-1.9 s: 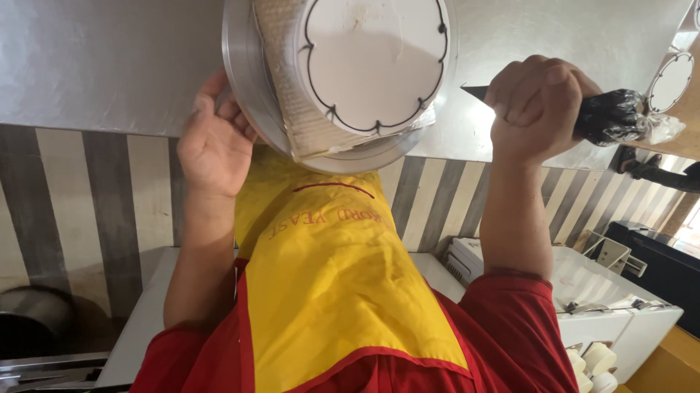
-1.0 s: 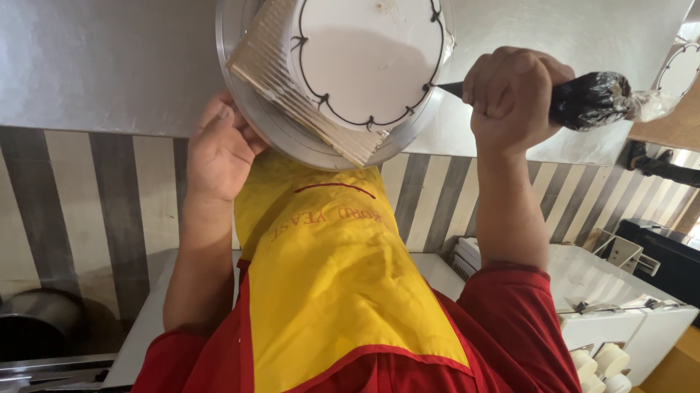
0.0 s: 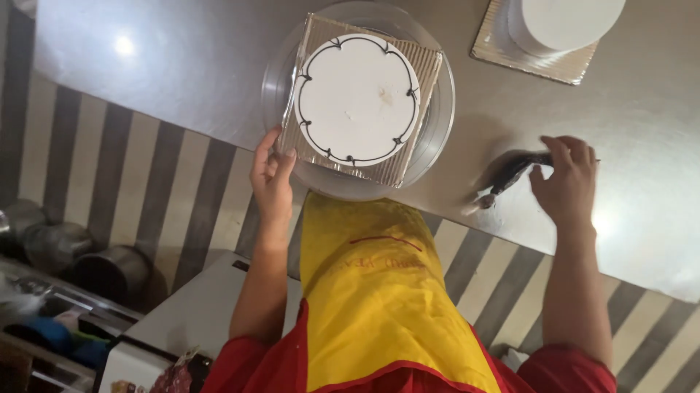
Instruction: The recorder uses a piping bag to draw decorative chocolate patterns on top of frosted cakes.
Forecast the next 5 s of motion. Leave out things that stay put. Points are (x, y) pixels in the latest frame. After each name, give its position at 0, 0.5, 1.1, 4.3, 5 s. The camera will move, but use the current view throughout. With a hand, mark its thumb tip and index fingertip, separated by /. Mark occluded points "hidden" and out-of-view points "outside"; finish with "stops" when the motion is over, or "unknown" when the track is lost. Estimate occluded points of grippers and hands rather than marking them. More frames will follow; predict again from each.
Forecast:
chocolate piping bag: (523, 165) (382, 137) stops
white cake with brown smudge on foil board: (358, 102) (345, 99) (514, 237) outside outside
left hand: (292, 153)/(279, 130) (296, 167)/(286, 158) (419, 261)/(427, 227) (638, 300)/(611, 274) outside
right hand: (533, 164)/(539, 144) (409, 153)/(412, 130) (523, 277)/(513, 252) outside outside

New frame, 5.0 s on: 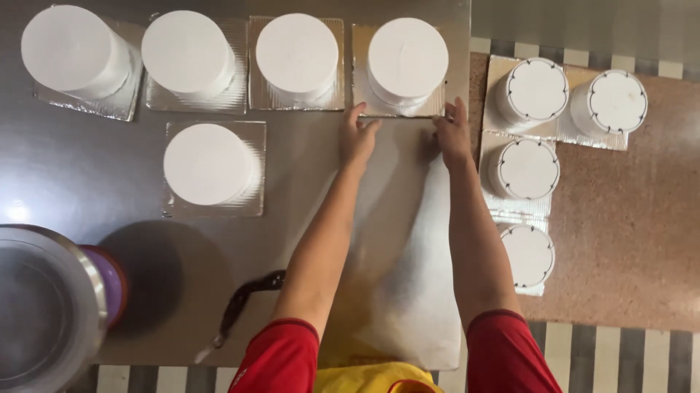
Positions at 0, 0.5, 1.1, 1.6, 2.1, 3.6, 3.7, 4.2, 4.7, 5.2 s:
chocolate piping bag: (247, 291) (247, 291) (247, 291) (247, 291) (247, 291) outside outside (433, 369) (416, 343) (464, 346)
white frosted cake on foil board: (406, 66) (399, 210) (302, 294) (214, 306) (234, 283) stops
left hand: (379, 119)/(364, 99) (346, 228)/(350, 219) (196, 280)/(205, 252) (205, 361)/(196, 311) (211, 334)/(194, 294) outside/(486, 384) outside (471, 351)/(485, 340) outside (159, 354)/(155, 334)
right hand: (437, 117)/(459, 96) (440, 254)/(440, 223) (364, 323)/(360, 290) (289, 326)/(294, 291) (293, 335)/(312, 294) (422, 387)/(428, 353) outside/(419, 374) (452, 345)/(443, 352) (439, 334)/(421, 321) (537, 341)/(487, 347)

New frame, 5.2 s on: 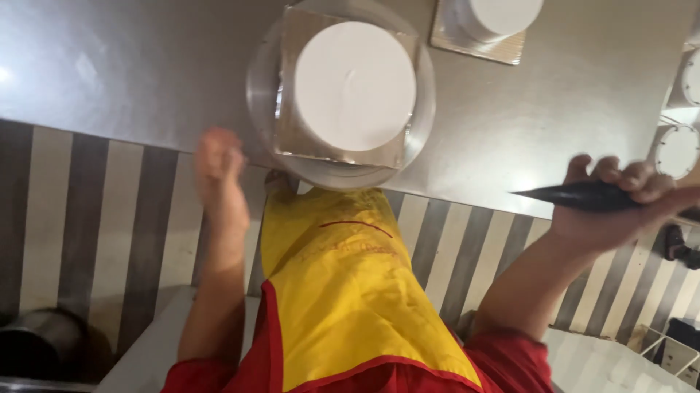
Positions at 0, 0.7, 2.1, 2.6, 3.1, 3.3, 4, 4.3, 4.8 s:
chocolate piping bag: (607, 196) (526, 139) (546, 143) (543, 153) (541, 157) (553, 150) (555, 150) (560, 155) (563, 157)
round metal cake turntable: (341, 93) (368, 105) (361, 107) (361, 110) (360, 110) stops
white frosted cake on foil board: (353, 87) (384, 94) (375, 101) (376, 104) (373, 106) (374, 108) stops
left hand: (232, 151)/(213, 131) (319, 173)/(317, 149) (298, 164)/(296, 136) (300, 166)/(301, 142) (289, 161)/(289, 138) (291, 163)/(294, 139) (277, 156)/(281, 129) (281, 157)/(283, 136) (263, 153)/(267, 126)
right hand: outside/(645, 198) (438, 103)/(439, 151) (463, 106)/(463, 149) (457, 112)/(457, 154) (453, 113)/(458, 156) (469, 108)/(463, 148) (472, 105)/(464, 147) (475, 111)/(472, 150) (478, 110)/(476, 151)

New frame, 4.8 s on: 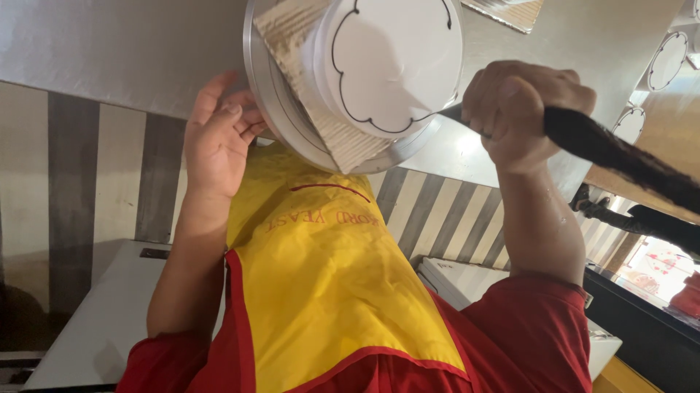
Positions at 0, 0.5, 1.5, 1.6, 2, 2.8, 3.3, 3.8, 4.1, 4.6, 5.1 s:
chocolate piping bag: (569, 131) (580, 132) (571, 150) (568, 147) (561, 165) (585, 131) (605, 136) (590, 135) (605, 125) (596, 132) (592, 121)
white frosted cake on foil board: (388, 63) (389, 66) (382, 60) (382, 58) (383, 59) (376, 63) (369, 65) (374, 65) stops
left hand: (232, 108)/(233, 71) (237, 106)/(240, 73) (272, 116)/(277, 98) (271, 117)/(276, 99) (271, 117)/(276, 99) (259, 119)/(266, 108) (249, 120)/(255, 96) (243, 113)/(251, 89) (245, 115)/(254, 96) (227, 104)/(238, 69) (241, 113)/(250, 84)
right hand: (519, 75)/(502, 123) (528, 75)/(510, 118) (536, 99)/(506, 145) (530, 96)/(504, 144) (521, 116)/(498, 158) (559, 72)/(525, 123) (589, 81)/(551, 128) (567, 74)/(533, 122) (592, 63)/(551, 113) (575, 72)/(541, 119) (570, 59)/(535, 110)

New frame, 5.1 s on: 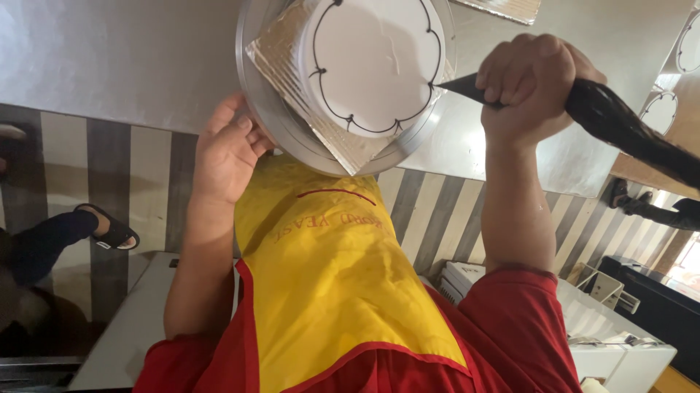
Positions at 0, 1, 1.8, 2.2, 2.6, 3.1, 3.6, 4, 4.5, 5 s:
chocolate piping bag: (591, 107) (612, 110) (557, 123) (496, 87) (520, 55) stops
round metal cake turntable: (345, 70) (342, 72) (322, 57) (296, 52) outside stops
white frosted cake on foil board: (372, 66) (370, 66) (344, 53) (303, 50) (298, 17) (362, 138) (585, 240) (663, 211) (636, 99) (661, 75)
left hand: (245, 121)/(254, 93) (231, 115)/(240, 86) (230, 119)/(229, 88) (195, 105)/(167, 69) (220, 113)/(204, 89) (261, 195)/(263, 155) (463, 200)/(468, 176) (490, 149)/(494, 128) stops
right hand: (561, 45)/(531, 100) (589, 46)/(554, 95) (567, 93)/(563, 123) (510, 107)/(522, 82) (361, 101)/(368, 75) (390, 183)/(378, 138) (501, 276)/(501, 255) (564, 246)/(577, 239) (561, 121)/(572, 126) (580, 96)/(583, 97)

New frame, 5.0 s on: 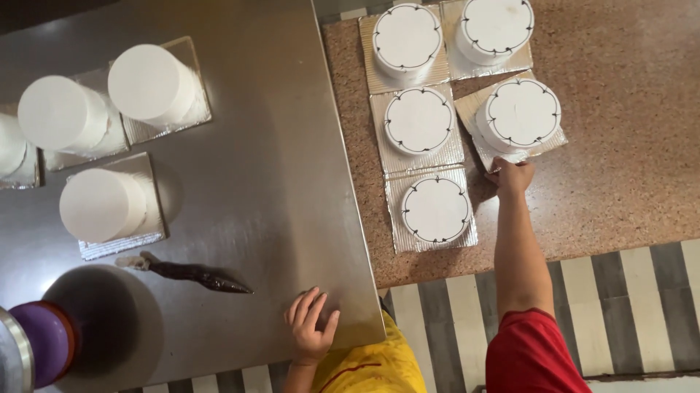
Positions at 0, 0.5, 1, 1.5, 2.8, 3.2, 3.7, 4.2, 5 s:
chocolate piping bag: (188, 273) (188, 273) (188, 273) (188, 273) (188, 273) (188, 273) (325, 238) (212, 300) outside
round metal cake turntable: (13, 351) (13, 351) (13, 351) (13, 351) (13, 351) (13, 351) (13, 351) (70, 340) (51, 358)
white frosted cake on foil board: (517, 118) (524, 101) (524, 101) (524, 101) hidden hidden hidden hidden hidden
plain white frosted cake on foil board: (106, 205) (106, 205) (106, 205) (126, 214) (101, 328) (122, 326) (121, 317) (126, 301) (132, 302)
left hand: (335, 312)/(324, 297) (337, 304)/(326, 289) (111, 249)/(96, 241) (128, 262)/(131, 243) outside/(68, 369) outside/(88, 388) outside/(67, 391) (88, 385)/(104, 361) (93, 388)/(113, 360)
right hand: (496, 156)/(503, 154) (559, 159)/(557, 155) (231, 246)/(231, 211) (189, 225)/(191, 200) outside/(171, 339) (222, 325)/(229, 302) (357, 220)/(357, 211) unknown

